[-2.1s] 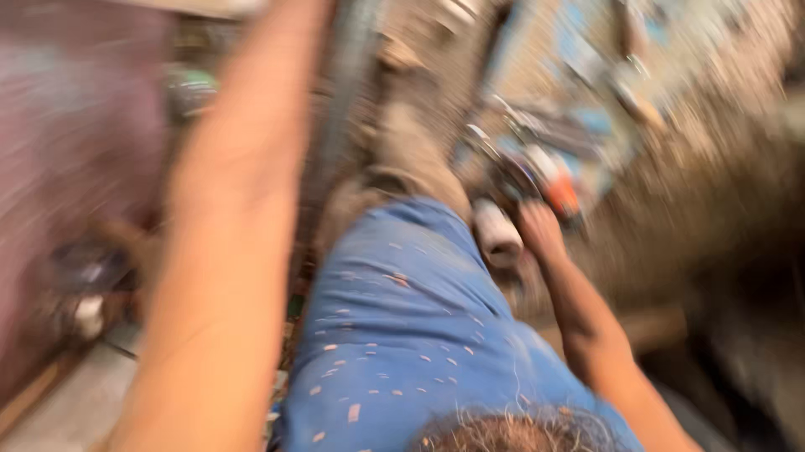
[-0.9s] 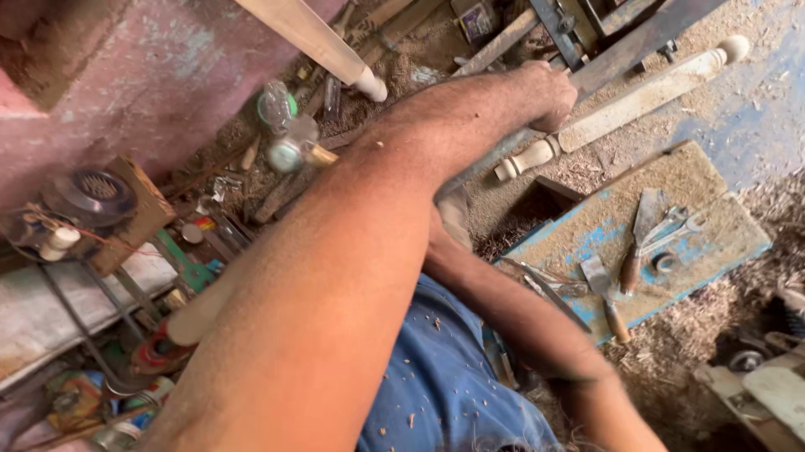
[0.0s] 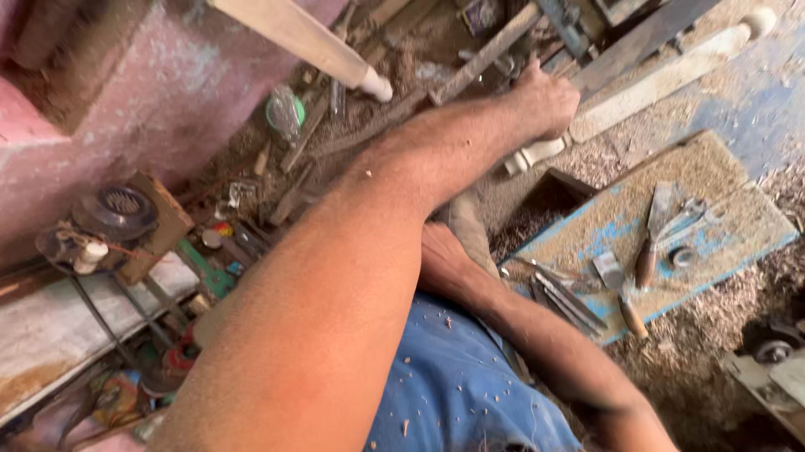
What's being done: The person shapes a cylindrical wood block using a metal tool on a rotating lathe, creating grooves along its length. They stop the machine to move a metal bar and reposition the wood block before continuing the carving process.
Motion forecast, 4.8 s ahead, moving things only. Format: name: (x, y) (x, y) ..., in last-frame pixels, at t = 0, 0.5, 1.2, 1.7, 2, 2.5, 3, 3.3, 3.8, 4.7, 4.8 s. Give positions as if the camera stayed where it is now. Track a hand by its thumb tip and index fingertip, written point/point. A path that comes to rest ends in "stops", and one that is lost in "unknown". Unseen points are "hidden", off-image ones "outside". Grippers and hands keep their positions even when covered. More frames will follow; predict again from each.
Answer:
wooden-handled hammer: (396, 214) (454, 241) (599, 323) hidden hidden hidden hidden hidden hidden hidden hidden
metal tailstock crank handle: (518, 70) (524, 95) (543, 129) (554, 107) (557, 93) (551, 60) (572, 91) (556, 84) (541, 71) (534, 46) (528, 50)
left hand: (548, 115)/(541, 110) (543, 153)/(540, 145) (427, 188)/(411, 157) (437, 168)/(429, 154) (437, 163)/(431, 148) (445, 164)/(435, 149) (429, 166)/(428, 159) (435, 176)/(429, 163) (441, 175)/(424, 148) (450, 164)/(436, 139) (455, 150)/(440, 130)
right hand: (398, 254)/(396, 243) (442, 273)/(455, 262) (584, 312)/(611, 300) (581, 127)/(586, 131) (591, 123)/(603, 111) (502, 18)/(520, 18) (605, 127)/(599, 113) outside (540, 50)/(547, 74) (517, 18)/(551, 8) (555, 38)/(560, 69)

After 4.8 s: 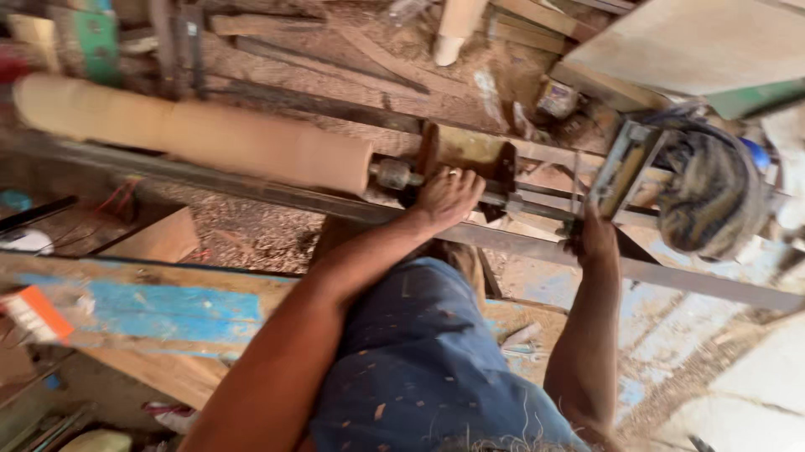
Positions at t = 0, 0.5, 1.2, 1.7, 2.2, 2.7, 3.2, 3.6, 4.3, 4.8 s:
metal tailstock crank handle: (575, 188) (573, 245) (578, 244) (582, 244) (560, 243) hidden hidden hidden hidden hidden
long flat steel chisel: hidden hidden hidden hidden hidden hidden (268, 269) (352, 294) (248, 274) (64, 224)
left hand: (471, 191)/(479, 167) (461, 187)/(461, 188) (464, 194)/(462, 194) (473, 199)/(471, 197) (303, 258)/(304, 256) (1, 313)/(19, 320) (91, 256)/(93, 257) (133, 268)/(135, 266) (151, 238)/(166, 213) outside
right hand: (592, 199)/(571, 215) (584, 259)/(565, 281) (590, 238)/(589, 259) (586, 236)/(587, 254) (484, 274)/(468, 281) (278, 275)/(289, 260) (229, 293)/(234, 300) (343, 321)/(351, 323) (233, 311)/(243, 301) (69, 305)/(97, 265)

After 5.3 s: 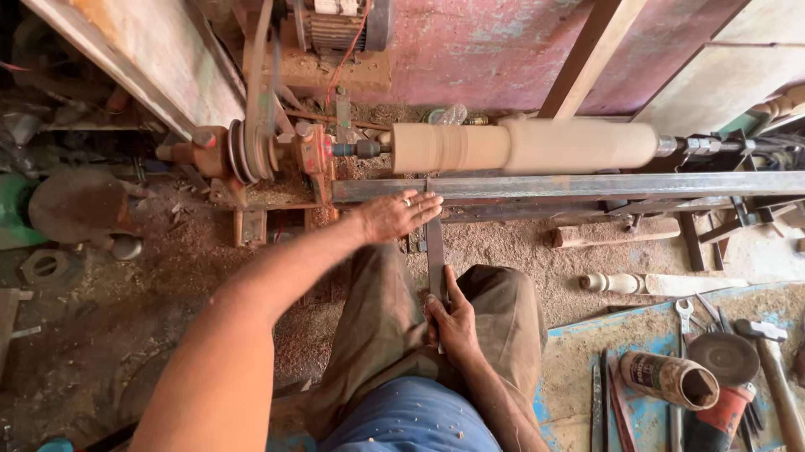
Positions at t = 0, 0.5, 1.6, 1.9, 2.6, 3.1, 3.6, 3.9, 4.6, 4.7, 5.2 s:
long flat steel chisel: (434, 249) (440, 248) (441, 244) (450, 241) (445, 239) (427, 250) (438, 240) (421, 244) (432, 237) (438, 237) (414, 243)
left hand: (413, 210)/(441, 205) (411, 209)/(441, 206) (413, 196)/(444, 198) (415, 198)/(444, 199) (416, 196)/(440, 193) (395, 200)/(426, 197) (387, 195)/(417, 195) stops
right hand: (429, 301)/(448, 267) (440, 299)/(455, 266) (438, 295)/(457, 261) (458, 293)/(468, 258) (450, 290)/(463, 255) (424, 298)/(440, 263) (456, 287)/(458, 251) (422, 296)/(436, 261) (450, 285)/(453, 249) (459, 279)/(458, 244) (413, 294)/(427, 258)

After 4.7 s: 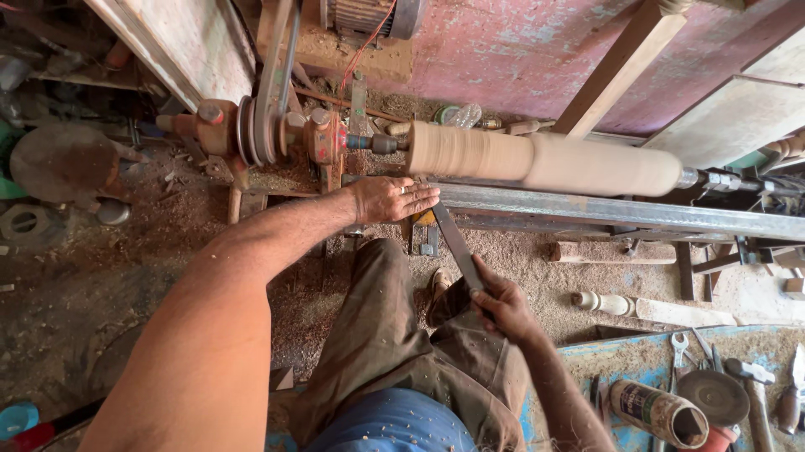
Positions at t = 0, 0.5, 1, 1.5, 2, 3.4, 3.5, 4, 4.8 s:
long flat steel chisel: (455, 245) (430, 248) (441, 253) (433, 259) (424, 255) (429, 253) (421, 254) (426, 249) (430, 250)
left hand: (408, 198)/(437, 196) (410, 197)/(437, 195) (401, 198)/(432, 201) (400, 211)/(424, 210) (397, 209)/(428, 207) (393, 202)/(424, 202) stops
right hand: (472, 292)/(476, 255) (423, 301)/(442, 266) (448, 305)/(458, 268) (443, 316)/(453, 279) (421, 318)/(439, 281) (431, 309)/(445, 273) (416, 310)/(435, 274) (427, 306)/(442, 269) (435, 307)/(449, 269)

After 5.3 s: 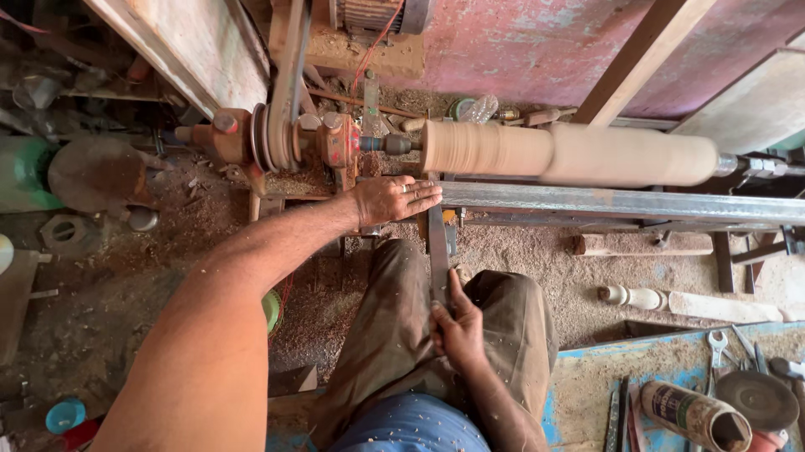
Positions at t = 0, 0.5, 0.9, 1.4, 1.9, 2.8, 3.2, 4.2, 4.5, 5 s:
long flat steel chisel: (438, 247) (442, 249) (447, 244) (431, 243) (428, 242) (451, 237) (463, 239) (445, 242) (457, 236) (441, 232)
left hand: (411, 193)/(438, 195) (409, 192)/(438, 195) (411, 188)/(441, 190) (409, 189)/(437, 189) (409, 187)/(440, 190) (429, 180)/(457, 182) (425, 188)/(454, 186) (416, 181)/(450, 187) (414, 180)/(445, 183) (411, 173)/(443, 177)
right hand: (434, 307)/(453, 270) (440, 306)/(457, 270) (448, 300)/(464, 263) (421, 299)/(444, 265) (415, 300)/(441, 265) (443, 293)/(463, 258) (475, 293)/(483, 255) (438, 299)/(458, 264) (466, 288)/(476, 252) (437, 291)/(457, 256)

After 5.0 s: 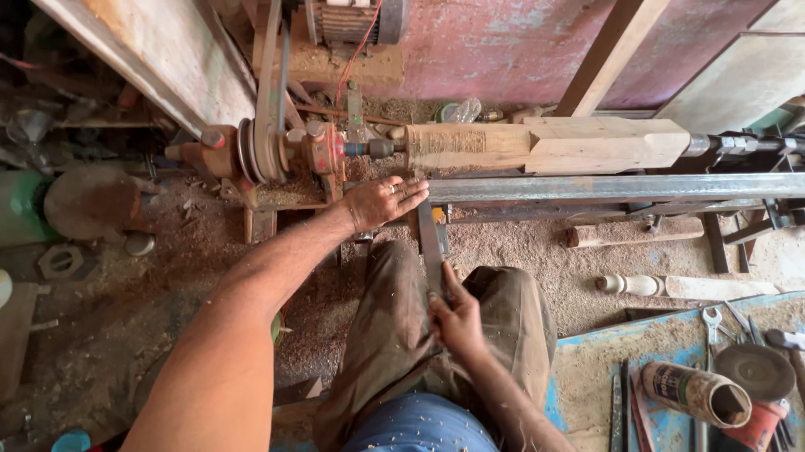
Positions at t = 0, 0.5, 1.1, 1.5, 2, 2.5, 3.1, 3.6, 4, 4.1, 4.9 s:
long flat steel chisel: (429, 244) (420, 247) (457, 239) (441, 243) (456, 243) (437, 248) (473, 245) (442, 251) (462, 250) (463, 255) (438, 259)
left hand: (395, 189)/(425, 191) (383, 194)/(419, 195) (412, 188)/(446, 187) (414, 196)/(450, 190) (413, 194)/(450, 192) (418, 198)/(451, 197) (427, 205)/(455, 203) (414, 205)/(446, 201) (411, 209)/(442, 206) (413, 210)/(442, 209) (411, 218)/(440, 206)
right hand: (431, 301)/(447, 265) (420, 303)/(438, 266) (466, 291)/(478, 253) (424, 296)/(450, 264) (462, 299)/(476, 262) (422, 301)/(447, 270) (488, 303)/(495, 266) (429, 304)/(454, 271) (477, 302)/(483, 266) (476, 305)/(483, 267) (427, 312)/(450, 276)

